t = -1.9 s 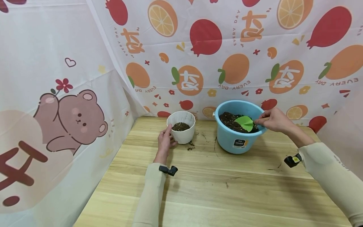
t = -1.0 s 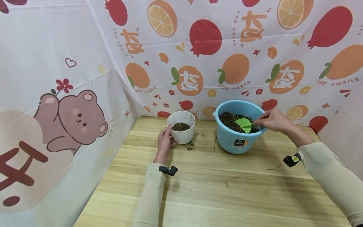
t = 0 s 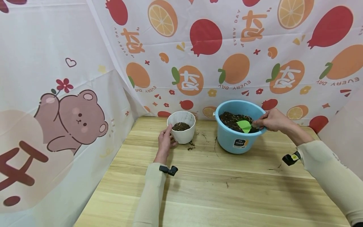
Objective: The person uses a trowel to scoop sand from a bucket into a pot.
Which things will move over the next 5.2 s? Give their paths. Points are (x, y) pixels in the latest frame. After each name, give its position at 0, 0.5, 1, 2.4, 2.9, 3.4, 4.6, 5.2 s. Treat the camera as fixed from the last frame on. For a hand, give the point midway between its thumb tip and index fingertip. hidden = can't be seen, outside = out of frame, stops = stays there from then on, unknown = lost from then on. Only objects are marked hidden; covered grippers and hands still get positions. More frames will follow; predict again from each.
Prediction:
green trowel with wooden handle: (250, 125) (250, 125) (249, 125) (250, 123) (250, 122) (252, 120) (252, 115) (247, 112)
right hand: (246, 126) (246, 126) (244, 124) (245, 123) (246, 123) (248, 121) (247, 115) (244, 112)

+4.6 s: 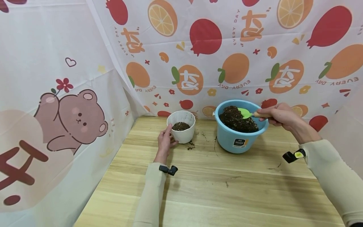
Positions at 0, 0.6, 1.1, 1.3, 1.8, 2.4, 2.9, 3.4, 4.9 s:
green trowel with wooden handle: (251, 114) (247, 112) (242, 109) (240, 108) (234, 107) (224, 106) (219, 106) (213, 106) (200, 113)
right hand: (246, 114) (244, 111) (238, 107) (236, 107) (229, 105) (219, 104) (215, 104) (208, 105) (194, 112)

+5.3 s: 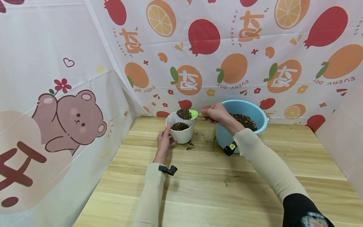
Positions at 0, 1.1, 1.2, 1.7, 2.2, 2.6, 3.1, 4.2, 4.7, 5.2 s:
green trowel with wooden handle: (197, 115) (194, 118) (193, 118) (192, 120) (190, 121) stops
right hand: (192, 115) (187, 117) (187, 118) (184, 116) (182, 119) (180, 119) (180, 120) (181, 120) stops

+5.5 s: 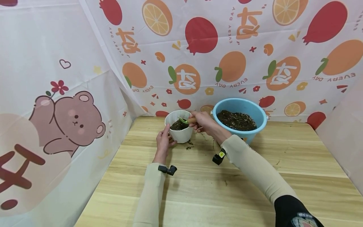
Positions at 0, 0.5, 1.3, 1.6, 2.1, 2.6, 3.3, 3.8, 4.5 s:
green trowel with wooden handle: (187, 122) (187, 121) (183, 123) (183, 123) (185, 121) (190, 115) (201, 106) (218, 101) (244, 104)
right hand: (180, 116) (179, 115) (175, 119) (175, 118) (176, 114) (182, 112) (196, 101) (214, 96) (241, 100)

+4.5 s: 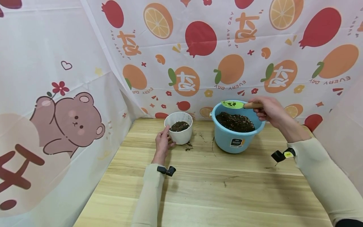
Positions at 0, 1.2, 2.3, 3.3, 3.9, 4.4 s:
green trowel with wooden handle: (242, 105) (252, 120) (244, 122) stops
left hand: (157, 128) (157, 128) (158, 128) (165, 103) (192, 102) (201, 118)
right hand: (240, 101) (249, 111) (238, 118) (247, 89) (235, 91) (231, 115)

